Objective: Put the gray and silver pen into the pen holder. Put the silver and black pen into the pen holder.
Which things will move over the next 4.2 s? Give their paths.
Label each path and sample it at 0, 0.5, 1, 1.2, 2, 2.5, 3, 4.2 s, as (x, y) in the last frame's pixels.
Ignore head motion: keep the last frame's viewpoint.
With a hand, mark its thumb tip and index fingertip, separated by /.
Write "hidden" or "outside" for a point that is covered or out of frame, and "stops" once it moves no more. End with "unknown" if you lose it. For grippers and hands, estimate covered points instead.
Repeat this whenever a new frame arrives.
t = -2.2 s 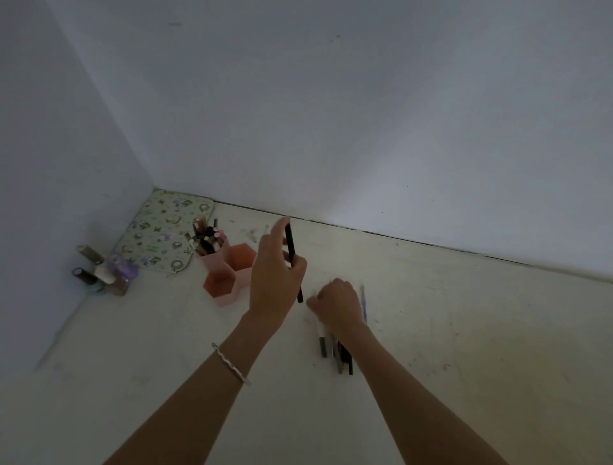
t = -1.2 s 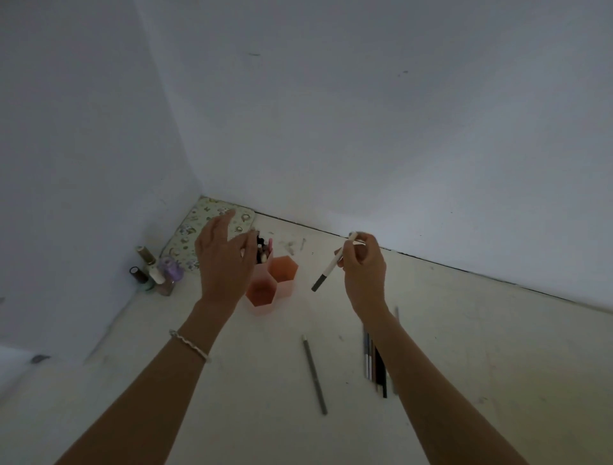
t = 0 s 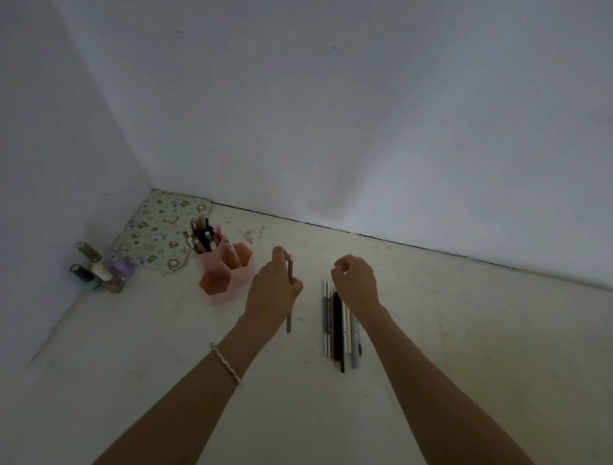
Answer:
gray pen: (289, 293) (276, 278) (225, 218) (229, 212) hidden hidden hidden hidden
thin silver pen: (325, 318) (319, 324) (307, 269) (297, 243) (246, 245) (246, 245) (246, 245) hidden
thin silver pen: (329, 319) (329, 319) (329, 319) (329, 319) (312, 290) (305, 279) (317, 261) hidden
lavender pen with black tip: (359, 336) (359, 336) (359, 336) (359, 336) (359, 336) (359, 336) (364, 322) (229, 242)
left hand: (292, 280)/(288, 260) (280, 267)/(276, 239) (230, 212)/(222, 188) (232, 219)/(233, 201) (288, 292)/(278, 280) (308, 284)/(298, 260) (319, 274)/(309, 225) (206, 218)/(216, 190)
right hand: (339, 269)/(337, 266) (315, 283)/(322, 289) (318, 236)/(320, 248) (321, 211)/(317, 217) (321, 230)/(316, 221) (371, 293)/(368, 295) (355, 296)/(354, 302) (251, 245)/(254, 235)

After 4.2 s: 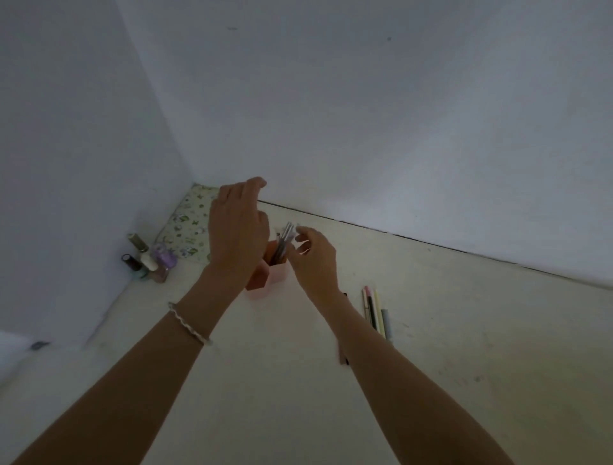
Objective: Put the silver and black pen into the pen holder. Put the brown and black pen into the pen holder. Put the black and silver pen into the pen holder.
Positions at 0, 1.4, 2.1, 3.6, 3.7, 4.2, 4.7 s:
brown pencil: (341, 353) (291, 213) hidden hidden hidden hidden hidden
thick black pen: hidden (342, 282) hidden (285, 256) stops
thin black pencil: (373, 314) (373, 314) (373, 314) (281, 216) (281, 232) (275, 229) (283, 236)
thick silver pen: (387, 325) (387, 325) (387, 325) (366, 263) (352, 257) (323, 250) (290, 240)
left hand: (251, 214)/(260, 186) (285, 202)/(279, 171) (264, 230)/(272, 210) (278, 211)/(274, 180) (279, 222)/(280, 194) (274, 228)/(277, 214) (264, 233)/(274, 220)
right hand: (291, 242)/(294, 232) (339, 271)/(345, 238) (301, 243)/(302, 232) (370, 255)/(377, 232) (357, 250)/(364, 226) (326, 244)/(337, 223) (302, 247)/(300, 232)

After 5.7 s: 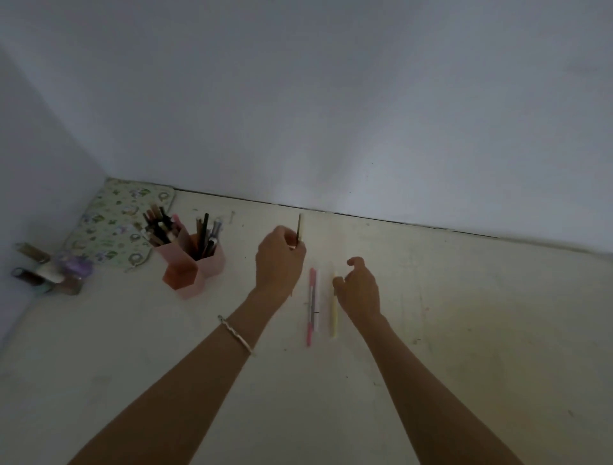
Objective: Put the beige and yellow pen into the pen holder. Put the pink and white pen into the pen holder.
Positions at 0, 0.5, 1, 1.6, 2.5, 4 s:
beige pen: (298, 242) (170, 194) (181, 221) hidden hidden hidden
yellow pen: (334, 306) (298, 235) (196, 217) (205, 248) (205, 248) hidden
pink pen: (311, 307) (311, 307) (311, 307) (305, 306) (288, 239) (184, 221)
white pen with thin band: (317, 301) (317, 301) (317, 301) (317, 301) (317, 301) (172, 238)
left hand: (299, 242)/(294, 238) (184, 187)/(165, 146) (144, 204)/(152, 181) (307, 273)/(301, 273) (292, 227)/(284, 209) (134, 220)/(134, 189)
right hand: (340, 280)/(348, 264) (309, 231)/(323, 202) (210, 210)/(224, 186) (331, 239)/(327, 219) (347, 264)/(345, 250) (187, 238)/(189, 220)

